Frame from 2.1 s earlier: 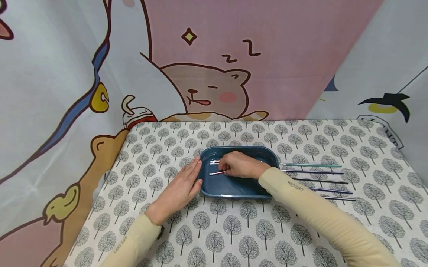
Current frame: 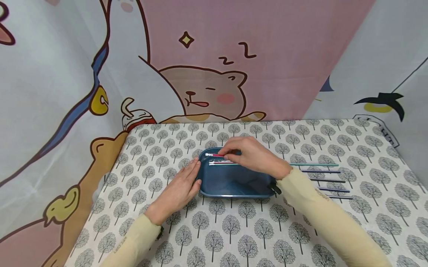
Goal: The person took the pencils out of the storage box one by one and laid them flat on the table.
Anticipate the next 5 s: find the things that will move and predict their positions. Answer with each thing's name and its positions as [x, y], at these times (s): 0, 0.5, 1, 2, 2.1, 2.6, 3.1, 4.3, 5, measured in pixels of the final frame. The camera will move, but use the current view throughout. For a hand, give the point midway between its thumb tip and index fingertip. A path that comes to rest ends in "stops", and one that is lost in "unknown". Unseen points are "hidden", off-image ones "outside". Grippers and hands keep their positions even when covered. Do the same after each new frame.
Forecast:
red pencil with white eraser: [225, 156] [231, 157] [246, 162] [280, 172] [284, 173] [300, 182] [305, 192] [309, 201] [308, 203]
right hand: [226, 157] [230, 157] [247, 164] [280, 174] [285, 175] [302, 184] [308, 194] [305, 203] [304, 204]

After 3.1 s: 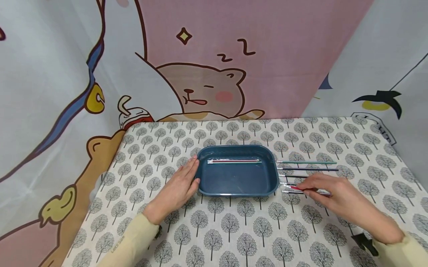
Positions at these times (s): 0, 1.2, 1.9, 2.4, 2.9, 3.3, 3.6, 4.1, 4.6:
red pencil with white eraser: [305, 191] [308, 200] [308, 201] [307, 201] [307, 201] [318, 204] stops
right hand: [307, 192] [304, 201] [303, 202] [303, 202] [305, 199] [309, 182] [303, 175] [280, 167] [250, 153]

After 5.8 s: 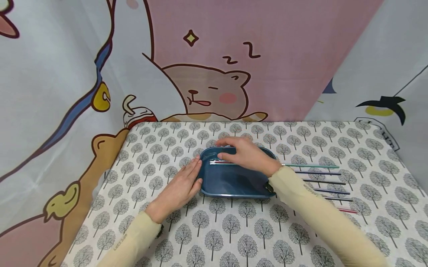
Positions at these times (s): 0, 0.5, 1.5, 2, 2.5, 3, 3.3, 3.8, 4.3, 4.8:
teal pencil with white eraser: [229, 162] [229, 162] [225, 164] [226, 167] [226, 168] [226, 170] [227, 171] [227, 166] [228, 159] [236, 152]
right hand: [221, 150] [219, 158] [223, 165] [226, 169] [226, 170] [229, 172] [229, 172] [228, 168] [228, 160] [230, 153]

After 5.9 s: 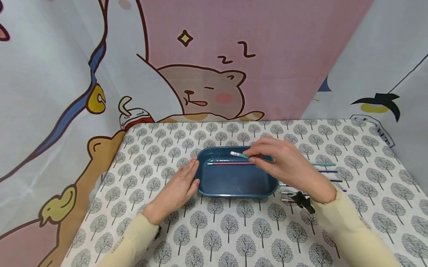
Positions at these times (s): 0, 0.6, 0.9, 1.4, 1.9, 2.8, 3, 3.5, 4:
teal pencil with white eraser: [254, 159] [276, 171] [286, 176] [298, 193] [304, 204] [307, 211] stops
right hand: [253, 159] [276, 170] [285, 176] [296, 193] [303, 205] [303, 211] stops

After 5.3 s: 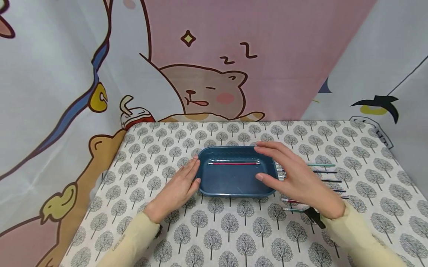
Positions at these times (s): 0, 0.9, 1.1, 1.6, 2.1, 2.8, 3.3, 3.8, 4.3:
red pencil with white eraser: [234, 163] [234, 163] [234, 163] [234, 163] [226, 163] [226, 169] [226, 169] [226, 169] [224, 165]
right hand: [261, 163] [217, 147] [214, 151] [216, 161] [221, 167] [227, 171] [227, 171] [226, 171] [224, 166]

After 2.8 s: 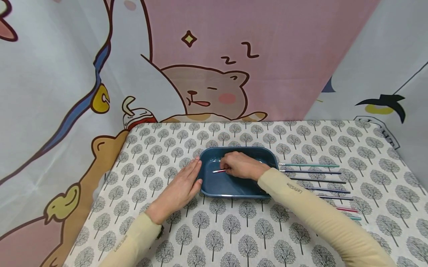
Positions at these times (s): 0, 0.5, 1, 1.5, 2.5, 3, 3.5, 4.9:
red pencil with white eraser: [226, 171] [227, 171] [226, 171] [224, 167] [227, 159] [237, 161] [253, 171] [307, 199]
right hand: [229, 172] [229, 172] [228, 171] [226, 167] [226, 159] [234, 160] [248, 170] [301, 200]

